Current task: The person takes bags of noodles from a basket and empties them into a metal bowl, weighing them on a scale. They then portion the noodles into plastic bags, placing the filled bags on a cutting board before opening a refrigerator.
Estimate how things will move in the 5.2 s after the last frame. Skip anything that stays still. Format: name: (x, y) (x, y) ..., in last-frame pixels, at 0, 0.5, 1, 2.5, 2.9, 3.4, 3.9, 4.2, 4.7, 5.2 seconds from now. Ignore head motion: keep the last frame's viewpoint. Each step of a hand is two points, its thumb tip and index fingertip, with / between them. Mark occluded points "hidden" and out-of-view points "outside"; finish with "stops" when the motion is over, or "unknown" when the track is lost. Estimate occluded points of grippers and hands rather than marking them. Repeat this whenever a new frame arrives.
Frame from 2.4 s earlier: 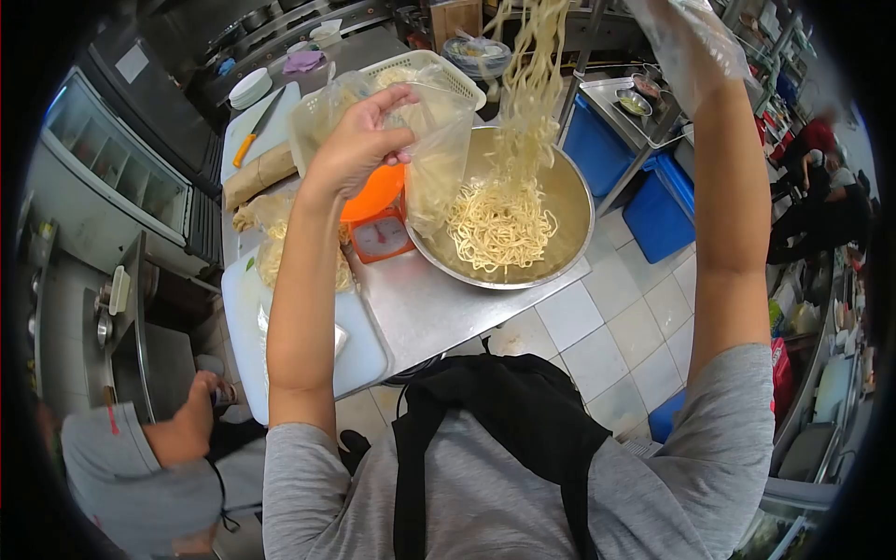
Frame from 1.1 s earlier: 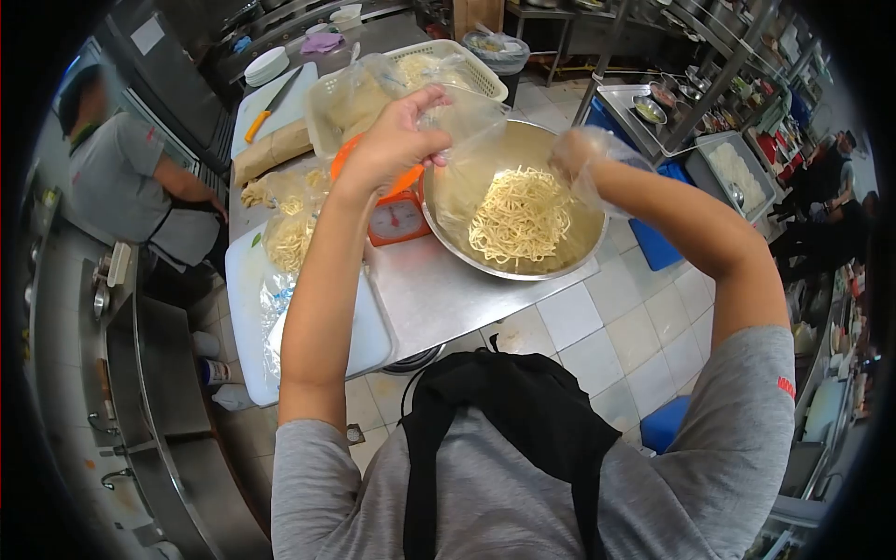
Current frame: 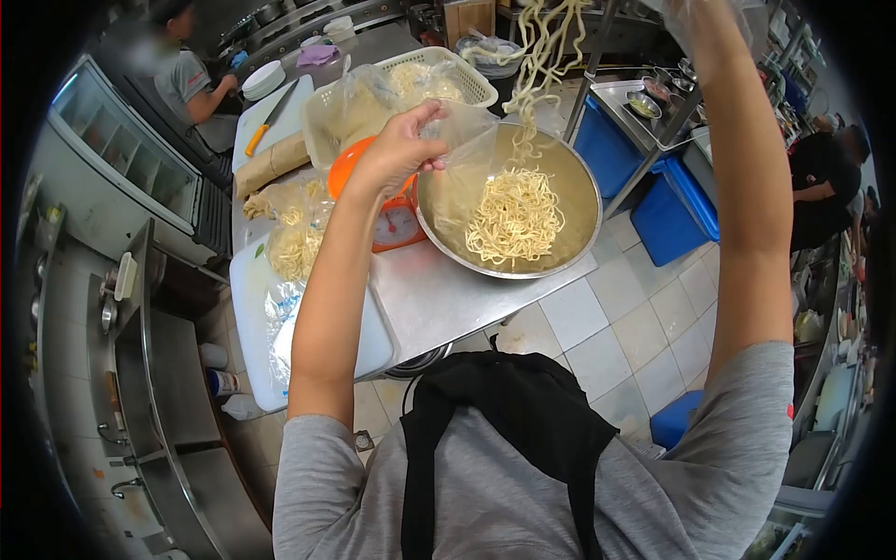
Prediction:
clear plastic portion bag: (462, 168) (468, 167) (496, 179) (465, 88) (466, 116) (489, 142) (489, 153) (474, 152) (470, 147) (467, 147)
bunch of loose yellow noodles: (532, 98) (548, 149) (511, 207) (505, 219) stops
left hand: (442, 148)/(437, 105) (466, 169)/(457, 118) (498, 157)/(482, 105) (457, 20)/(457, 4) (476, 62)/(476, 37) (482, 114)/(486, 75) (481, 105)/(474, 69) (471, 100)/(465, 71) (463, 96)/(458, 64) (462, 106)/(460, 71)
right hand: outside (542, 118)/(527, 128) (499, 146)/(493, 125) (486, 210)/(484, 181) (511, 119)/(493, 116) (505, 107)/(504, 89) (512, 188)/(507, 182) (533, 190)/(519, 197) (533, 182)/(535, 194) (515, 198)/(523, 176)

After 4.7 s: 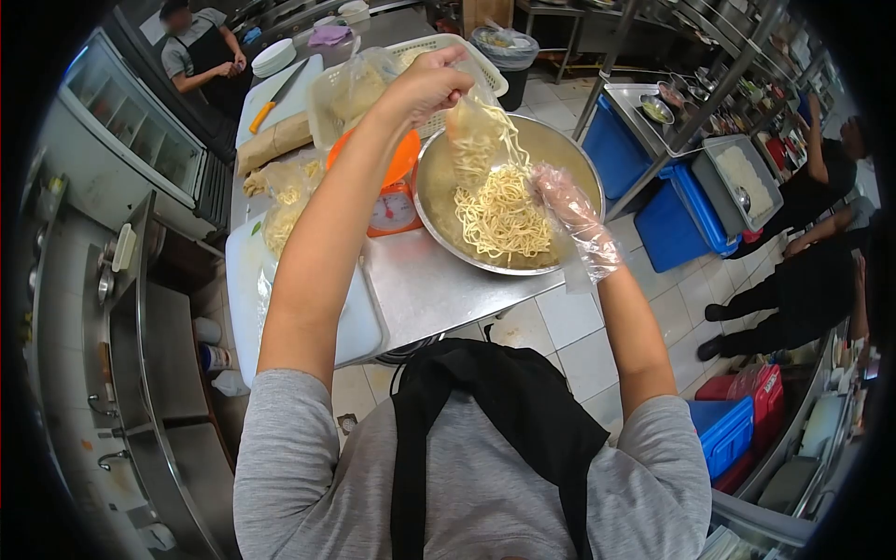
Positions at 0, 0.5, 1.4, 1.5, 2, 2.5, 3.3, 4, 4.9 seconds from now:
clear plastic portion bag: (473, 137) (470, 137) (492, 131) (478, 103) (349, 149) (395, 154) (362, 144) (487, 147) (350, 113)
left hand: (469, 84)/(467, 51) (467, 94)/(469, 59) (469, 92)/(483, 56) (448, 68)/(464, 31) (371, 106)/(381, 72) (456, 110)/(456, 100) (365, 100)/(377, 85) (475, 115)/(479, 72) (348, 88)/(355, 44)
right hand: (536, 177)/(537, 190) (515, 193)/(526, 170) (528, 65)/(528, 55) (542, 49)/(532, 20) (558, 202)/(548, 204) (540, 187)/(540, 185) (556, 108)/(562, 108) outside (476, 187)/(484, 179)

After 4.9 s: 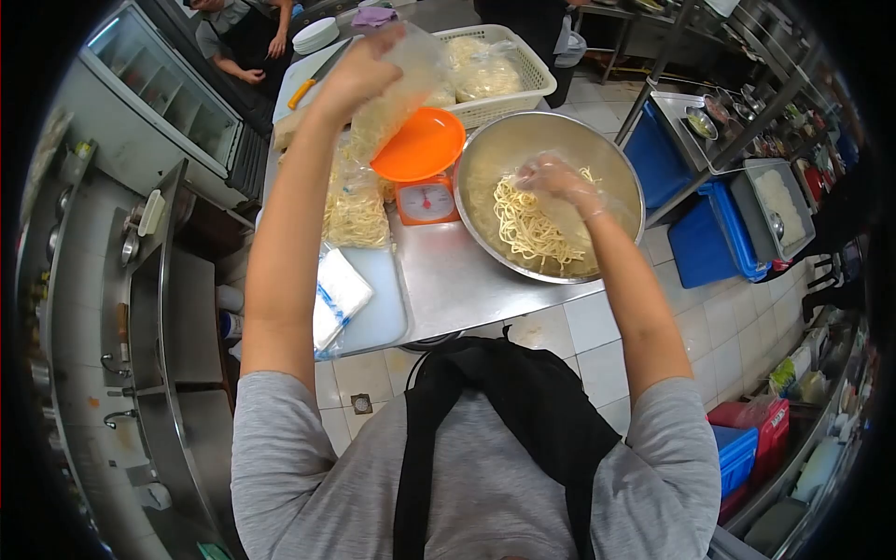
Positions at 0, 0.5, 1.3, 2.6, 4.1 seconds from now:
clear plastic portion bag: (395, 101) (424, 148) (402, 147) (419, 148) (256, 210)
left hand: (394, 75)/(403, 29) (477, 122)/(484, 101) (490, 116)/(494, 101) (462, 109)/(466, 99) (219, 204)/(201, 178)
right hand: (518, 187)/(527, 179) (538, 146)/(539, 142) (607, 65)/(603, 64) (525, 113)/(524, 107) (540, 231)/(537, 182)

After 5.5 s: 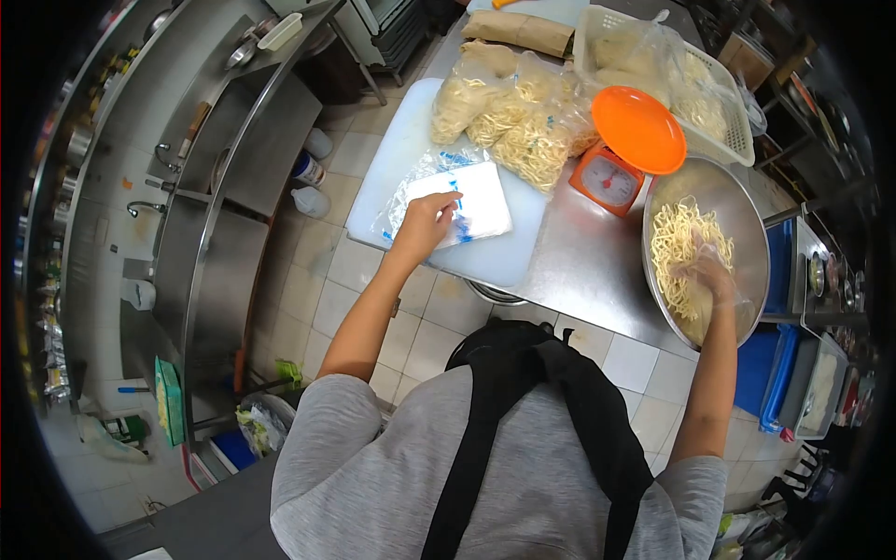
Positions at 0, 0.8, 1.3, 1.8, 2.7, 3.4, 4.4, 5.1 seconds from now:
clear plastic portion bag: hidden hidden (449, 151) (426, 146) (471, 176) (588, 258) (569, 292) (570, 287)
bunch of loose yellow noodles: (686, 255) (686, 255) (686, 255) (686, 255) (686, 255) (686, 255) (778, 240) (685, 252)
left hand: (457, 213)/(460, 198) (465, 205)/(460, 205) (436, 141)/(446, 129) (432, 125)/(443, 118) (459, 166)/(457, 166) (539, 258)/(565, 249) (527, 272)/(548, 253) (534, 268)/(545, 244)
right hand: (677, 276)/(695, 229) (676, 275)/(695, 232) (674, 274)/(687, 234) (674, 276)/(694, 232) (760, 260)/(758, 255) (604, 273)/(619, 279) (818, 217)/(823, 193) (702, 265)/(714, 242)

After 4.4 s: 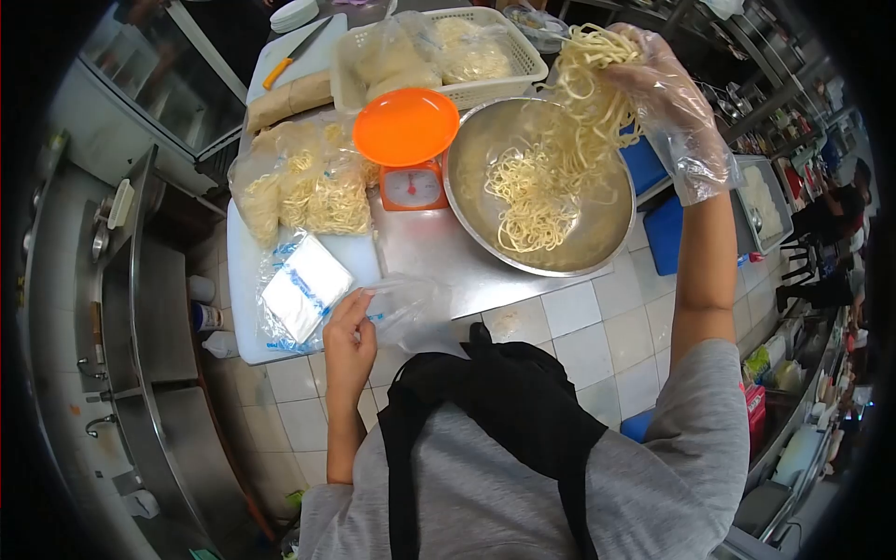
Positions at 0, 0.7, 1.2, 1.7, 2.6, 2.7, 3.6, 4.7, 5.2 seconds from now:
clear plastic portion bag: (410, 311) (410, 306) (406, 309) (401, 308) (409, 319) (412, 316) (513, 61) (531, 152) (525, 158)
bunch of loose yellow noodles: (574, 126) (519, 196) (529, 194) (541, 155) (528, 197) (529, 197) (574, 152) (543, 197) (535, 218)
left hand: (365, 318)/(371, 292) (368, 311)/(365, 286) (365, 310)/(363, 288) (359, 316)/(357, 293) (365, 322)/(374, 297) (370, 322)/(380, 298) (484, 84)/(512, 43) (544, 124)/(538, 84) (546, 114)/(548, 80)
right hand: (597, 71)/(595, 45) (543, 195)/(544, 167) (559, 147)/(554, 129) (593, 71)/(575, 53) (522, 212)/(525, 165) (525, 195)/(526, 161) (589, 142)/(576, 119) (560, 152)/(580, 118) (531, 132)/(533, 115)

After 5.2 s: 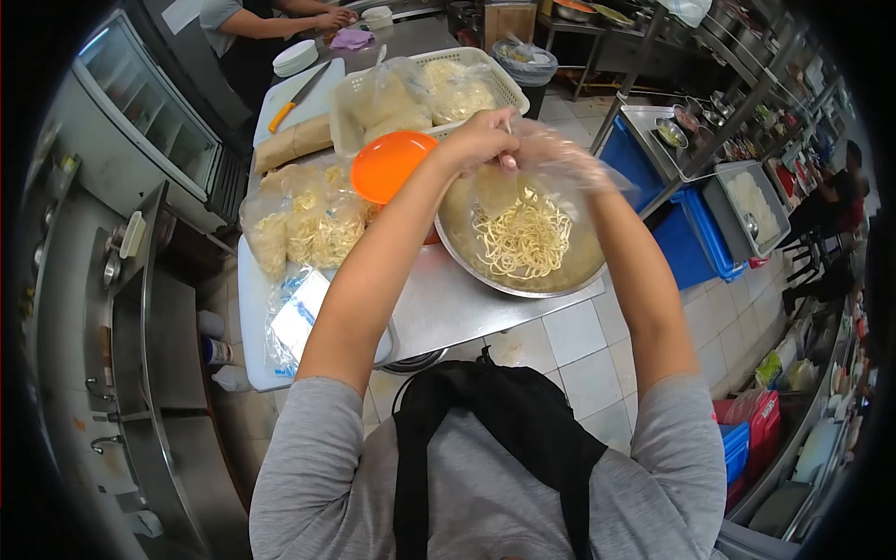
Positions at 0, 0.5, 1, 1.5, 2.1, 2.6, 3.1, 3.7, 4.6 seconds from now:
clear plastic portion bag: (501, 189) (488, 145) (493, 168) (519, 170) (534, 158) (511, 181) (504, 187) (505, 184) (508, 192)
left hand: (516, 147)/(519, 115) (505, 77)/(515, 72) (522, 141)/(529, 109) (508, 134)/(522, 105) (506, 118)/(524, 92) (488, 128)/(491, 110) (496, 134)/(504, 115) (502, 134)/(510, 113) (496, 147)/(509, 125)
right hand: (504, 165)/(507, 149) (509, 208)/(511, 196) (480, 157)/(473, 140) (526, 201)/(527, 176) (546, 138)/(557, 137) (543, 183)/(532, 186) (523, 173)/(528, 169) (556, 165)/(547, 160) (538, 227)/(537, 228)

